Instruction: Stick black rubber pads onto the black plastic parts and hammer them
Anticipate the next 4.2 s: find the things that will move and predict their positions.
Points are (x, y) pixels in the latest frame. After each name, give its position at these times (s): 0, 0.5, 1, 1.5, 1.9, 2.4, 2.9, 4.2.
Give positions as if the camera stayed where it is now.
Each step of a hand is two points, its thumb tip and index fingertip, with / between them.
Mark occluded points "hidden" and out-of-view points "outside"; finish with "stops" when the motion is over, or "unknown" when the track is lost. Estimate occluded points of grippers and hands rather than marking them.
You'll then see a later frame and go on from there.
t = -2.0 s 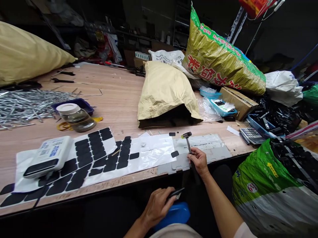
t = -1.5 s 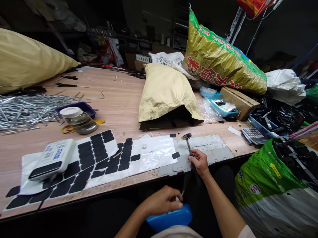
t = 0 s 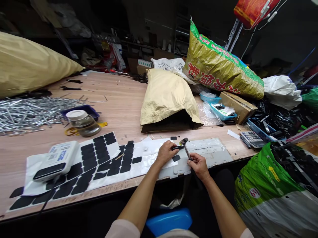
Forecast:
black plastic part: (177, 147) (177, 147) (176, 147) (179, 165) hidden hidden hidden hidden
left hand: (177, 150)/(177, 148) (177, 150)/(178, 147) (177, 150)/(178, 148) (177, 169)/(178, 165) (163, 193)/(162, 200) (180, 158)/(180, 158) (165, 128)/(163, 129) (176, 150)/(176, 148)

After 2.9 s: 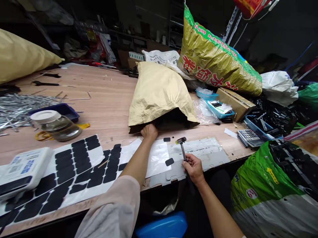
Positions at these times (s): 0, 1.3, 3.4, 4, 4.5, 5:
small hammer: (185, 157) (181, 162) (188, 151) (188, 152) (187, 153) (188, 156)
left hand: (157, 128)/(155, 130) (170, 153)/(170, 151) unknown
right hand: (183, 162)/(182, 157) (179, 169)/(177, 162) (186, 154)/(185, 150) (186, 154)/(186, 151) (185, 155)/(184, 151) (186, 160)/(185, 155)

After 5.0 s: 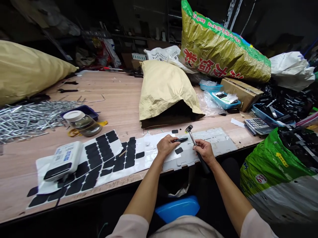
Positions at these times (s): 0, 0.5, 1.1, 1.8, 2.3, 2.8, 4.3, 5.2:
small hammer: (195, 143) (191, 149) (194, 142) (195, 142) (193, 142) (194, 140) (195, 147) (197, 144)
black plastic part: hidden hidden hidden hidden hidden hidden (181, 140) (179, 151)
left hand: (179, 142)/(178, 139) (179, 142)/(179, 139) (179, 142)/(178, 140) (174, 185)/(173, 187) (176, 132)/(175, 132) unknown
right hand: (194, 147)/(192, 143) (189, 153)/(188, 149) (193, 143)/(191, 140) (193, 144)/(192, 141) (192, 145)/(191, 142) (193, 143)/(192, 140) (193, 152)/(191, 147) (196, 149)/(195, 145)

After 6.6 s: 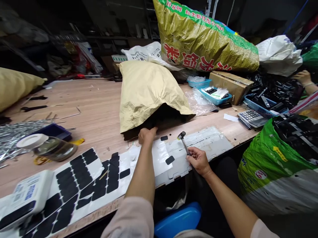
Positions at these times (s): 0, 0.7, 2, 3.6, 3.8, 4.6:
left hand: (157, 130)/(154, 133) (170, 149)/(170, 146) (170, 149)/(170, 146) unknown
right hand: (186, 157)/(184, 152) (186, 159)/(184, 153) (187, 150)/(186, 146) (187, 151)/(185, 146) (188, 150)/(186, 146) (186, 159)/(184, 152)

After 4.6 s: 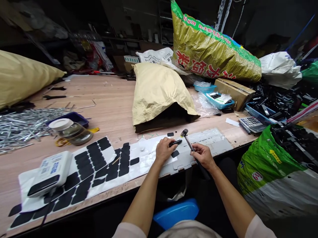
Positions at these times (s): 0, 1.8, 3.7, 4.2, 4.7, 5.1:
small hammer: (192, 148) (189, 141) stops
left hand: (175, 145)/(175, 142) (175, 191)/(172, 192) unknown
right hand: (190, 153)/(188, 147) (188, 144)/(187, 141) stops

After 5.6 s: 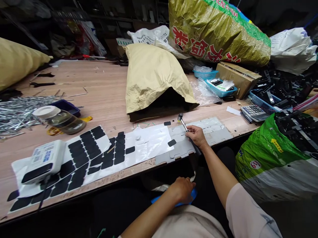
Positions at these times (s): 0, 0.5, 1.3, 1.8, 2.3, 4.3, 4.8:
small hammer: (187, 130) (188, 128) (189, 129) (187, 136) (185, 145) (187, 131) (189, 133)
left hand: (192, 197)/(196, 185) (167, 98)/(161, 99) (173, 137)/(174, 132) stops
right hand: (186, 133)/(185, 130) (187, 130)/(186, 128) (186, 131)/(186, 128) (186, 140)/(184, 135) (183, 149)/(181, 144) (186, 136)/(182, 129) (186, 136)/(183, 129)

